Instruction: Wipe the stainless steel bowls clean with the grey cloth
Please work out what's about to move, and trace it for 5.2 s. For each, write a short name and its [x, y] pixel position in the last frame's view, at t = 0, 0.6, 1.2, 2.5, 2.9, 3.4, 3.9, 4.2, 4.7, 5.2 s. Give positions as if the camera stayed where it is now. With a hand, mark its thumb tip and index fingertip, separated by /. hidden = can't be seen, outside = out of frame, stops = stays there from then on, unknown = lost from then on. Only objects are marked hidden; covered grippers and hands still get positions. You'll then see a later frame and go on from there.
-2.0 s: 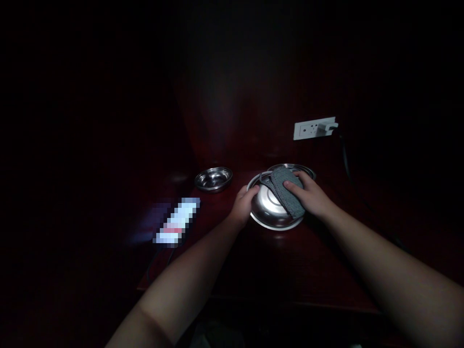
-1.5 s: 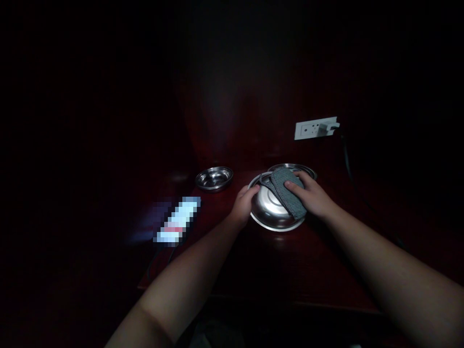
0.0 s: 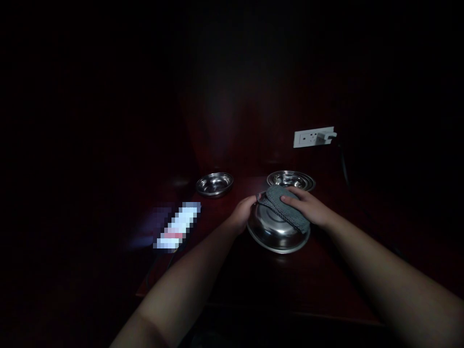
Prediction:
large stainless steel bowl: [279, 221] [281, 235] [282, 237] [283, 239] stops
grey cloth: [286, 207] [287, 214] [288, 215] stops
left hand: [262, 195]/[268, 197] [262, 195]/[275, 206] [270, 208]/[271, 209] [272, 209]/[274, 208] [274, 206]/[276, 210] [269, 209]/[272, 210] [264, 209]/[269, 211] [264, 209]/[269, 210] [268, 206]/[272, 210] [269, 206]/[273, 210]
right hand: [281, 197]/[277, 193] [279, 206]/[272, 204] stops

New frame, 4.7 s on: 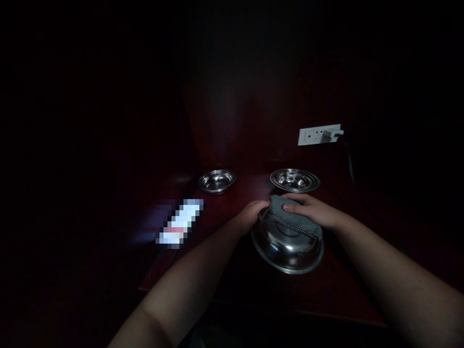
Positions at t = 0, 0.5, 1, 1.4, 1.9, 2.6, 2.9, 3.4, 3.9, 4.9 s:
large stainless steel bowl: [287, 239] [287, 240] [290, 241] [287, 241] [285, 236] [287, 198] [283, 202] [281, 203] [275, 205] [273, 205]
grey cloth: [293, 217] [293, 217] [296, 219] [293, 220] [293, 217] [299, 192] [296, 197] [294, 197] [287, 200] [286, 202]
left hand: [272, 204]/[275, 208] [272, 204]/[276, 208] [272, 206]/[272, 212] [268, 205]/[273, 211] [263, 201]/[274, 202] [259, 196]/[268, 197] [266, 199]/[269, 193] [263, 198]/[265, 193] [258, 193]/[262, 192] [257, 191]/[258, 196]
right hand: [283, 207]/[276, 204] [283, 208]/[275, 204] [286, 211]/[275, 202] [286, 214]/[276, 203] [285, 212]/[277, 200] [299, 183]/[303, 182] [293, 187]/[299, 186] [290, 189]/[297, 187] [286, 192]/[293, 190] [288, 194]/[294, 193]

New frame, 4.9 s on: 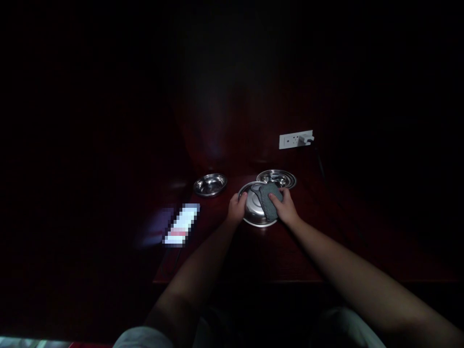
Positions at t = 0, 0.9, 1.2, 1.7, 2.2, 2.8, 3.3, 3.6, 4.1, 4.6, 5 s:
large stainless steel bowl: [259, 204] [260, 211] [259, 211] [259, 203] [253, 195] [256, 199] [257, 204] stops
grey cloth: [269, 201] [267, 203] [268, 204] [272, 200] [265, 190] [268, 196] [268, 199] stops
left hand: [245, 193]/[247, 197] [247, 193]/[250, 199] [244, 192]/[249, 197] [235, 191]/[249, 191] [238, 193]/[241, 187] [241, 191]/[245, 186] [243, 192]/[246, 188] [244, 192]/[248, 190] stops
right hand: [270, 194]/[276, 193] [266, 196]/[271, 195] [266, 196]/[270, 195] [272, 191]/[277, 188] [266, 184]/[270, 181] [269, 190]/[273, 184] stops

